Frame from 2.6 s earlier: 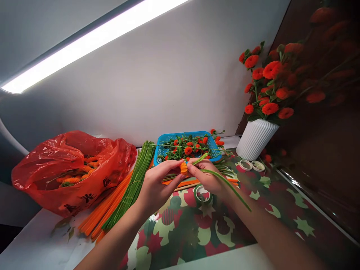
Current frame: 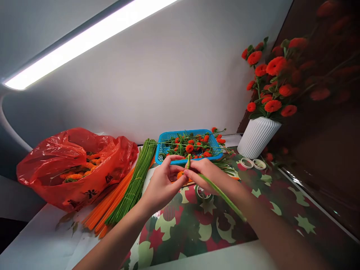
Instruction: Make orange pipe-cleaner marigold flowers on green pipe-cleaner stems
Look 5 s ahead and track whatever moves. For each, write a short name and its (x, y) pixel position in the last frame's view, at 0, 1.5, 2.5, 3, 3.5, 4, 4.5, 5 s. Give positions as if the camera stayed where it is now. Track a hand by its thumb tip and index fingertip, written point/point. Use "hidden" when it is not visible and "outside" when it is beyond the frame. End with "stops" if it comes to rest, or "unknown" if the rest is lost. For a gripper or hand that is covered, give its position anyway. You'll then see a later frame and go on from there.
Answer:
orange pipe-cleaner flower with green stem: (186, 170) (193, 161) (187, 164) (189, 167) (190, 170) (190, 172) (185, 169) (182, 167)
left hand: (190, 173)/(185, 160) (183, 177)/(193, 167) (186, 169)/(186, 162) (184, 169)/(185, 165) (189, 175)/(189, 173) (190, 174)/(188, 175) (191, 174)/(188, 172) (183, 164)/(181, 170)
right hand: (185, 171)/(190, 179) (188, 165)/(200, 170) (187, 168)/(191, 178) (191, 164)/(188, 171) (189, 167)/(190, 175) (189, 169)/(190, 177) (188, 172)/(190, 179) (185, 169)/(186, 173)

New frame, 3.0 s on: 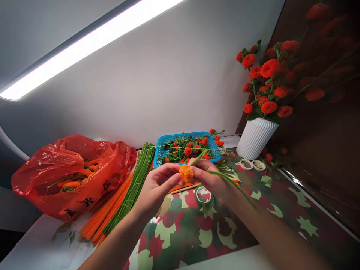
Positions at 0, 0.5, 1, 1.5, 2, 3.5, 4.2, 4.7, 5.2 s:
orange pipe-cleaner flower with green stem: (187, 172) (188, 175) (188, 177) (184, 174) (180, 172) (176, 170) (176, 169) stops
left hand: (182, 175)/(183, 170) (187, 180)/(187, 178) (188, 180)/(186, 180) (189, 179)/(186, 177) (181, 169)/(180, 175) (181, 169)/(181, 167) (176, 171)/(173, 176) (176, 166)/(171, 169) (176, 170)/(173, 174)
right hand: (188, 169)/(186, 176) (187, 172)/(189, 180) (187, 174)/(189, 182) (186, 177)/(189, 184) (183, 174)/(184, 178) (188, 171)/(179, 175) (182, 172)/(189, 174) (186, 165)/(190, 164) (182, 171)/(181, 175)

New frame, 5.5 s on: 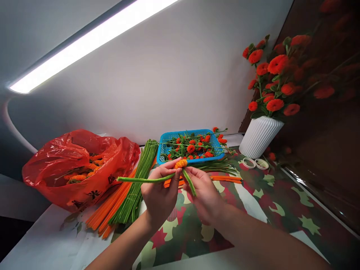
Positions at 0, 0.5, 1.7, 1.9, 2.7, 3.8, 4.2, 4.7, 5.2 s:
orange pipe-cleaner flower with green stem: (181, 167) (185, 173) (182, 166) (181, 171) (184, 165) (184, 171) (178, 162) stops
left hand: (179, 173)/(178, 175) (186, 166)/(185, 172) (181, 167)/(182, 169) (180, 168)/(182, 171) (184, 168)/(185, 171) (180, 175)/(186, 175) (176, 162)/(176, 161) (178, 166)/(180, 167) (178, 166)/(179, 168)
right hand: (181, 169)/(180, 175) (189, 159)/(185, 156) (185, 171)/(184, 172) (187, 173)/(182, 176) (188, 171)/(184, 176) (186, 170)/(199, 174) (185, 167)/(184, 164) (184, 167)/(183, 170) (184, 166)/(183, 172)

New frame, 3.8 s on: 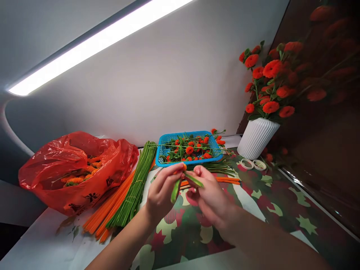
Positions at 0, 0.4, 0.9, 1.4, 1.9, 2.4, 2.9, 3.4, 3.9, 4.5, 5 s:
orange pipe-cleaner flower with green stem: (183, 173) (177, 164) (179, 164) (179, 164) (180, 167) (183, 178) (180, 167) (181, 168) (179, 165) stops
left hand: (178, 177)/(185, 176) (175, 163)/(175, 163) (176, 168)/(178, 169) (176, 168)/(178, 169) (176, 171)/(179, 169) (182, 168)/(187, 176) (181, 169)/(181, 171) (182, 167)/(182, 169) (184, 168)/(184, 166) (180, 164)/(184, 162) (177, 168)/(183, 165)
right hand: (184, 172)/(197, 175) (183, 168)/(182, 166) (182, 169)/(181, 171) (183, 168)/(181, 174) (179, 169)/(182, 176) (183, 166)/(183, 167) (184, 168)/(184, 167) (181, 172)/(185, 172) (185, 172)/(179, 173) (187, 172)/(181, 173) (189, 171)/(189, 176)

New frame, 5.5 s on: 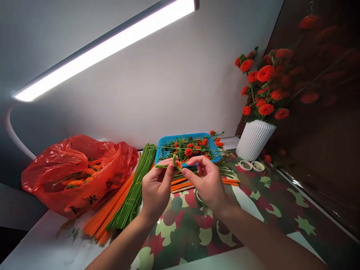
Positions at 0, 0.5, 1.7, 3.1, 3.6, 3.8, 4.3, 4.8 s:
orange pipe-cleaner flower with green stem: (177, 166) (178, 165) (178, 171) (183, 175) (183, 173) (181, 173) (185, 178) (177, 169)
left hand: (173, 167)/(178, 163) (177, 166)/(179, 163) (175, 171)/(181, 166) (183, 179)/(179, 173) (185, 176)/(182, 173) (185, 178)/(183, 173) (190, 183)/(192, 183) (177, 168)/(172, 168)
right hand: (183, 169)/(189, 169) (184, 171)/(179, 171) (175, 175)/(184, 183) (183, 172)/(182, 173) (187, 169)/(187, 172) (185, 169)/(184, 169) (187, 175)/(183, 181) (185, 171)/(182, 173)

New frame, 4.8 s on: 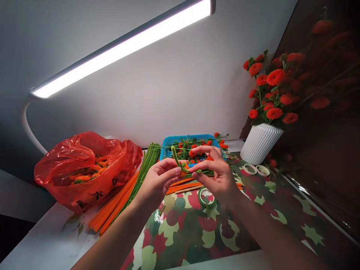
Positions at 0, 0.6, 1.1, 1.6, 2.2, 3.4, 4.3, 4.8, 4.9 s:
left hand: (183, 168)/(178, 168) (187, 171)/(183, 168) (190, 172)/(185, 171) (192, 175)/(189, 172) (187, 168)/(187, 168) (188, 169)/(188, 171) (183, 165)/(179, 169) (185, 168)/(183, 171) (184, 170)/(183, 173)
right hand: (192, 172)/(188, 174) (192, 166)/(193, 165) (193, 172)/(190, 171) (194, 174)/(191, 174) (191, 172)/(186, 172) (194, 166)/(192, 173) (186, 168)/(185, 169) stops

